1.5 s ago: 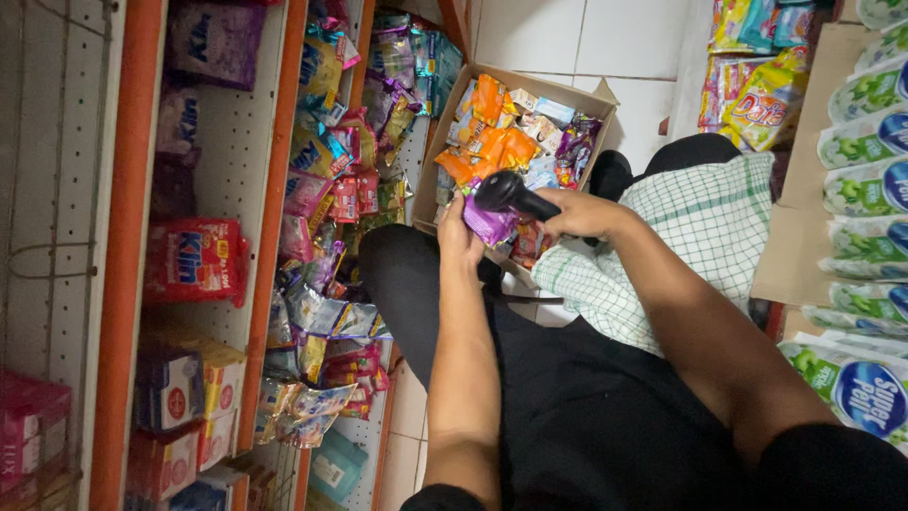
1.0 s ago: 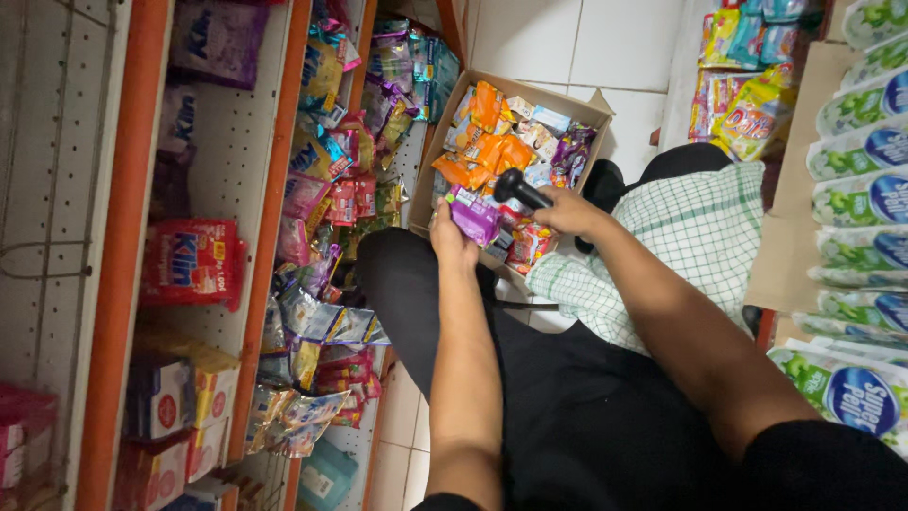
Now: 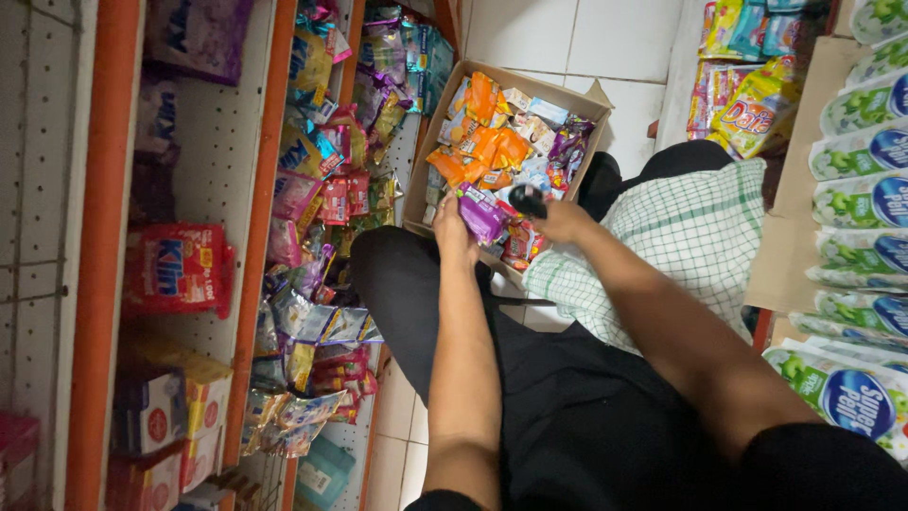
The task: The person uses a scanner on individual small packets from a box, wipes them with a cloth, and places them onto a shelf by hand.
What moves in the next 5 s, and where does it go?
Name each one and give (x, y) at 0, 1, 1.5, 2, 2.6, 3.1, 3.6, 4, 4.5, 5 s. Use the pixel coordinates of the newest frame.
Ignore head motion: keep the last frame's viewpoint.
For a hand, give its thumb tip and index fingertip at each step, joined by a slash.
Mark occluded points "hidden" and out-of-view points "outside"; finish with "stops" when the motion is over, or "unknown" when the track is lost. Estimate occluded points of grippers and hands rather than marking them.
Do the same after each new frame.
black handheld barcode scanner: (529, 202) hidden hidden hidden hidden hidden hidden (450, 210) stops
white and green checked cloth: (667, 248) (667, 248) (667, 248) (667, 248) hidden hidden (574, 260) (643, 283) (632, 210) (632, 204)
purple Jelita soap packet: (482, 214) (419, 233) (343, 294) hidden outside outside hidden hidden hidden hidden
left hand: (452, 194)/(462, 183) (405, 250)/(405, 252) (343, 320)/(331, 308) unknown
right hand: (534, 228)/(543, 215) (438, 217)/(438, 233) (362, 262)/(360, 269) unknown

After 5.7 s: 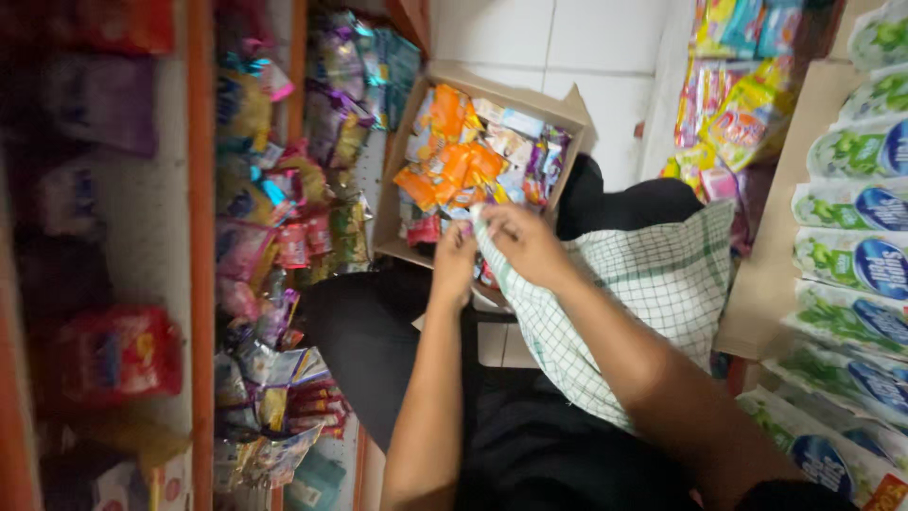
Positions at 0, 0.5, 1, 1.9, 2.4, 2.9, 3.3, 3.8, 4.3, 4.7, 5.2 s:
purple Jelita soap packet: (470, 227) (459, 277) (476, 272) (476, 272) (470, 271) (474, 269) (462, 280) (461, 282) (455, 281) (450, 280) (478, 292)
left hand: (477, 235)/(479, 233) (465, 278)/(468, 278) (480, 273)/(483, 278) (475, 273)/(480, 273) (470, 269)/(477, 272) (469, 267)/(476, 272) (448, 264)/(456, 270) (440, 266)/(450, 270) (462, 265)/(479, 268) (445, 264)/(449, 255) (492, 287)/(496, 276)
right hand: (493, 233)/(486, 216) (486, 312)/(465, 274) (483, 303)/(490, 280) (482, 293)/(493, 281) (479, 294)/(503, 271) (481, 296)/(488, 283) (480, 299)/(483, 283) (481, 302)/(488, 292) (469, 309)/(473, 297) (494, 282)/(497, 266) (494, 274)/(497, 267)

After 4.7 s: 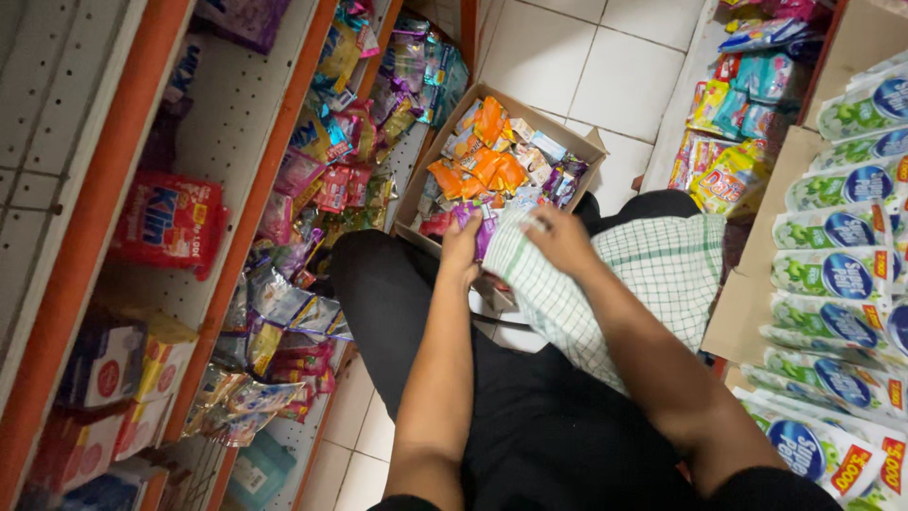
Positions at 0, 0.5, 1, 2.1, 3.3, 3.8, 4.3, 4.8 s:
purple Jelita soap packet: (480, 230) (502, 244) (497, 247) (505, 262) (484, 237) (489, 221) hidden hidden
left hand: (479, 214)/(483, 208) (516, 241)/(520, 234) (512, 240)/(511, 227) (518, 263)/(518, 246) (460, 215)/(493, 213) (477, 220)/(520, 213) (475, 207)/(494, 200) (463, 207)/(488, 205)
right hand: (523, 232)/(527, 221) (525, 225)/(526, 222) (521, 231)/(525, 227) (513, 236)/(513, 232) (485, 246)/(490, 207) (496, 226)/(503, 191) (495, 229)/(515, 187) (494, 244)/(491, 219)

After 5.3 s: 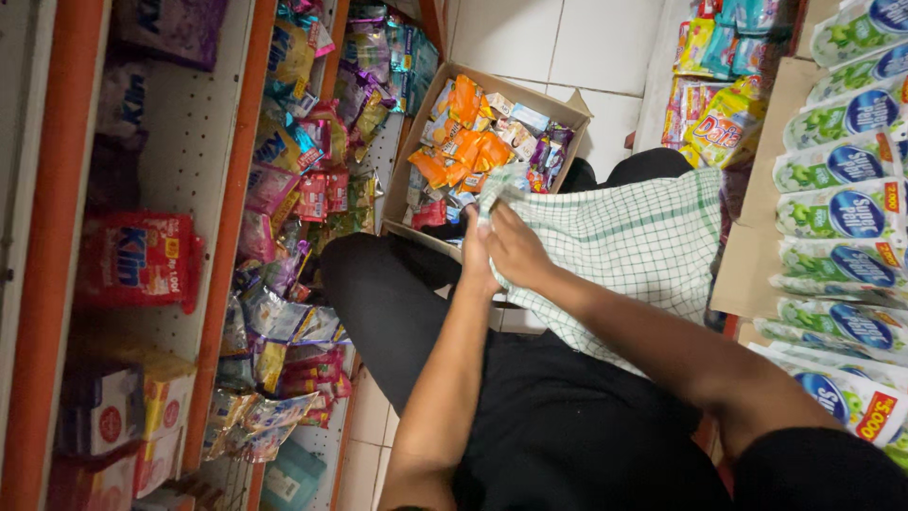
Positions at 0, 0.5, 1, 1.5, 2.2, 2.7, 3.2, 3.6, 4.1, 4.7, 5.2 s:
black handheld barcode scanner: (447, 230) (447, 230) (447, 230) (455, 182) (455, 149) (510, 167) (473, 219) (467, 232) (500, 277) (534, 296) hidden
white and green checked cloth: (617, 248) (631, 261) (620, 248) stops
purple Jelita soap packet: hidden (440, 219) (433, 211) (443, 217) (436, 210) (422, 226) (433, 241) (435, 248) (416, 262) (430, 283) (304, 354)
left hand: (469, 206)/(499, 198) (409, 203)/(431, 189) (406, 203)/(426, 189) (420, 209)/(435, 203) (419, 201)/(428, 195) (393, 208)/(419, 197) (390, 222)/(433, 204) (398, 231)/(428, 216) (388, 252)/(402, 243) (403, 288)/(400, 282) (276, 401)/(279, 404)
right hand: (484, 228)/(484, 200) (496, 242)/(494, 235) (492, 245)/(502, 242) (459, 228)/(477, 197) (461, 190)/(476, 159) (553, 127)/(540, 117) (474, 223)/(473, 178) (473, 242)/(466, 204) (507, 267)/(506, 263) (444, 257)/(435, 271) (324, 303)/(316, 289)

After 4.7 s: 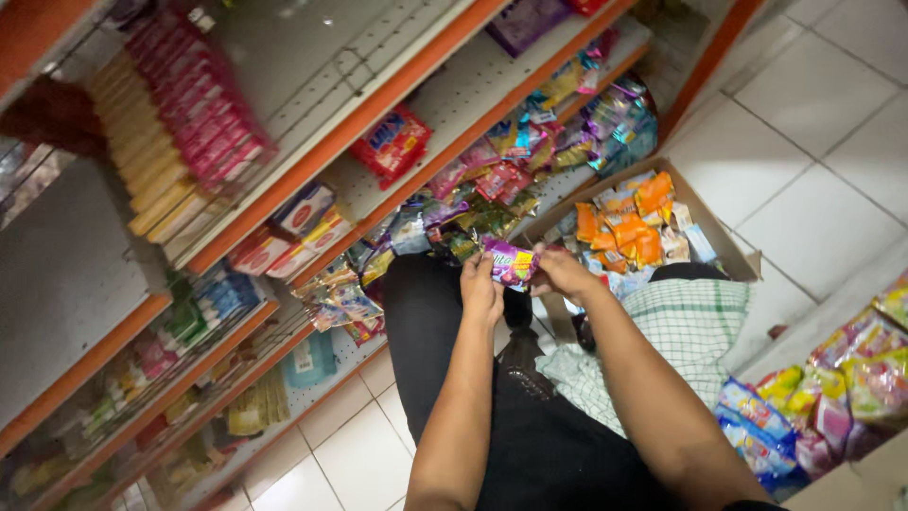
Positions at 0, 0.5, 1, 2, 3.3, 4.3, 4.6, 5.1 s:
white and green checked cloth: (667, 334) (667, 334) (667, 334) (667, 334) (707, 407) (715, 333) (738, 353) (735, 375)
purple Jelita soap packet: (509, 264) (411, 221) outside hidden hidden hidden hidden hidden
purple Jelita soap packet: hidden hidden hidden hidden hidden (640, 230) (619, 267) hidden
left hand: (488, 253)/(488, 249) (377, 234)/(376, 238) outside (421, 174)/(426, 178) (663, 265)/(648, 260) (626, 236)/(637, 215) (629, 279)/(648, 271) (640, 283)/(652, 268)
right hand: (534, 251)/(519, 259) (446, 197)/(447, 187) outside (550, 224)/(555, 227) (640, 296)/(634, 296) (740, 256)/(735, 250) (657, 249)/(664, 250) (673, 261)/(672, 277)

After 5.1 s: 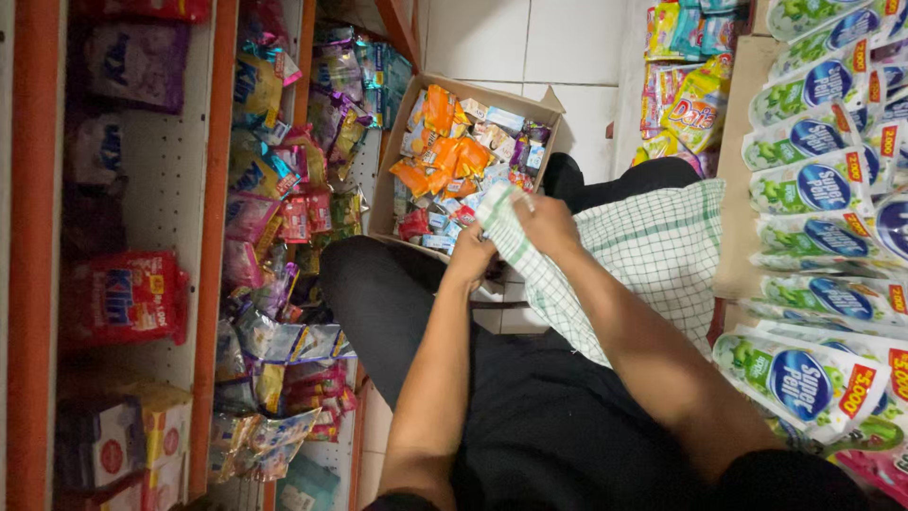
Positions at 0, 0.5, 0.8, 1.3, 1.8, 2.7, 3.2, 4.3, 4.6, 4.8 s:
black handheld barcode scanner: hidden hidden hidden (479, 264) (473, 250) (460, 221) (480, 293) hidden hidden hidden
purple Jelita soap packet: hidden hidden hidden (436, 213) (438, 214) (401, 235) (393, 287) outside outside outside
left hand: (507, 237)/(507, 217) (492, 216)/(507, 209) (506, 229)/(509, 218) (422, 215)/(424, 211) (404, 219)/(420, 204) (379, 231)/(391, 214) (369, 282)/(390, 286) outside outside outside
right hand: (516, 202)/(526, 212) (493, 236)/(492, 219) (515, 201)/(522, 207) (479, 242)/(491, 239) (466, 269)/(479, 273) (479, 250)/(472, 226) (429, 276)/(420, 263) unknown

